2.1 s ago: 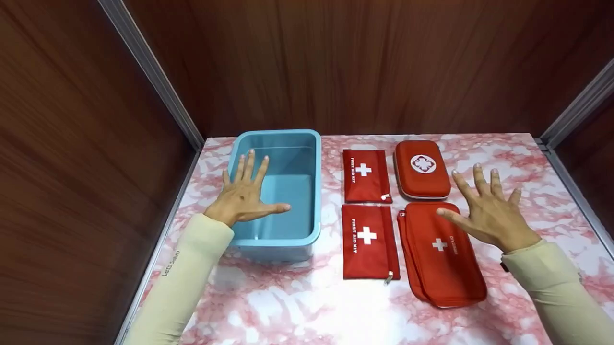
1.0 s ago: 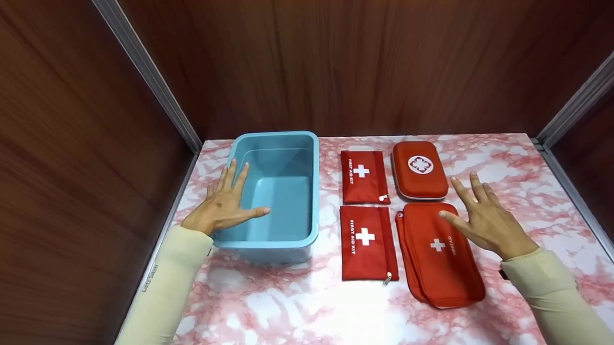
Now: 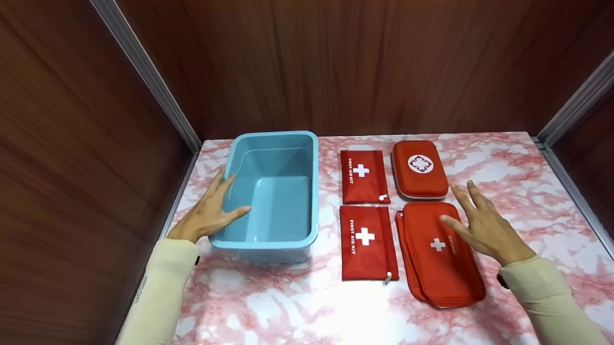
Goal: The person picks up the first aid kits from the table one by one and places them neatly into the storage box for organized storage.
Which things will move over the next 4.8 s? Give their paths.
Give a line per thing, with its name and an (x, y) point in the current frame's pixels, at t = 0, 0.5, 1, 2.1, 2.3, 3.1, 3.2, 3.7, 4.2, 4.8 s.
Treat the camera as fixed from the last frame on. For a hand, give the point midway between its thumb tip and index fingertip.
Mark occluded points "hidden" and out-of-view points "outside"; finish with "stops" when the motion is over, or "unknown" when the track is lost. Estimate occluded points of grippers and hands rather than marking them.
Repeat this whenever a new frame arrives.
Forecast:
left hand: (247, 188) (243, 190) (238, 191) (230, 188) (230, 189) stops
right hand: (451, 197) (457, 200) (457, 204) (451, 219) (452, 221) (455, 229) (455, 229) (459, 227) (464, 225) (468, 226)

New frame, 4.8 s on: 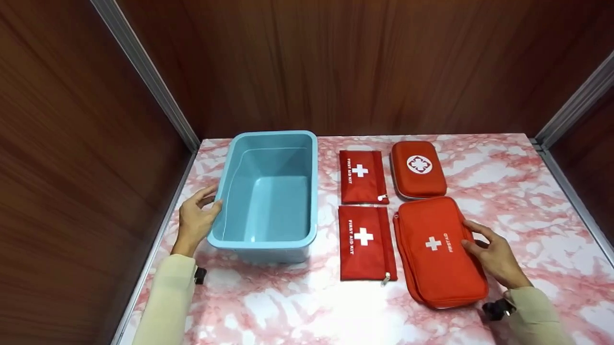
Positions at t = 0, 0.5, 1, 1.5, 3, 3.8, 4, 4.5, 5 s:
large red zippered first aid bag: (441, 251) (441, 250) (442, 243) (441, 235) (422, 214) (401, 206) (395, 205) (384, 201) (374, 194)
right hand: (466, 227) (464, 225) (471, 220) (473, 213) (458, 192) (437, 183) (430, 182) (419, 176) (408, 169)

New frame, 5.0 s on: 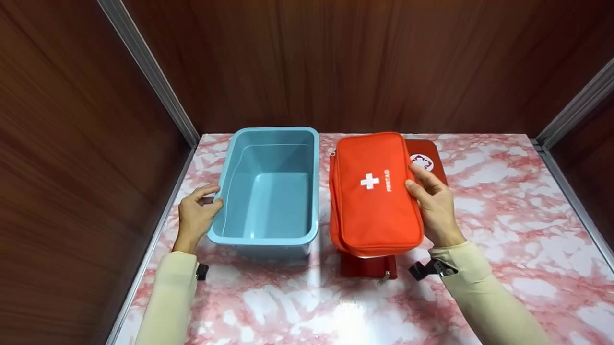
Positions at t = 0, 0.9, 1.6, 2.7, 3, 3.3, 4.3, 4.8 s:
large red zippered first aid bag: (376, 193) (356, 188) (343, 185) (322, 181) (317, 180) (309, 180) (289, 181) (282, 181)
right hand: (411, 167) (392, 162) (378, 161) (358, 157) (353, 156) (345, 156) (324, 157) (315, 157)

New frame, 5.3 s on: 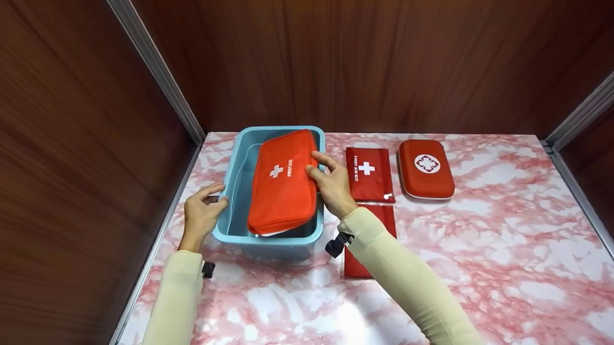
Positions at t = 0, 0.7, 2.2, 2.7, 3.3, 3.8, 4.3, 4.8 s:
large red zippered first aid bag: (283, 181) (279, 183) (280, 205) stops
right hand: (314, 156) (305, 157) (307, 159) (313, 160) (323, 164) (336, 169) (346, 174) (362, 180)

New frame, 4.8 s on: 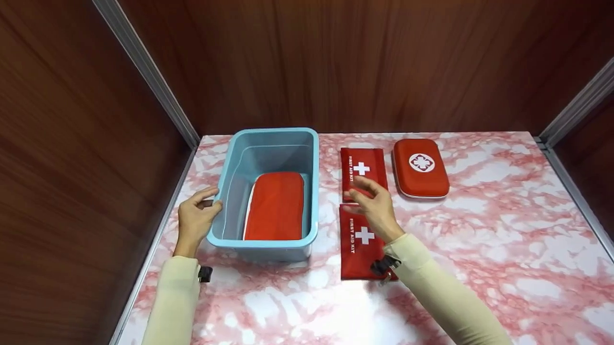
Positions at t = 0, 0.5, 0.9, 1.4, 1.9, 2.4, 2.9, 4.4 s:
right hand: (356, 181) (367, 189) (374, 195) (385, 199) (391, 205) (398, 211) (403, 214) (390, 228)

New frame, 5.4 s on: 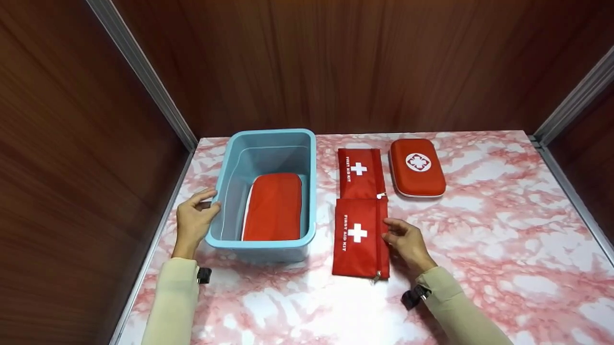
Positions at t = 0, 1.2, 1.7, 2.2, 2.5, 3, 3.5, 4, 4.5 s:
flat red first aid kit pouch: (362, 238) (365, 233) (366, 227) (368, 218) (366, 212) (365, 203) (363, 196) (357, 190) (347, 188)
right hand: (388, 225) (392, 215) (393, 210) (396, 201) (396, 194) (396, 184) (394, 177) (387, 171) (377, 167)

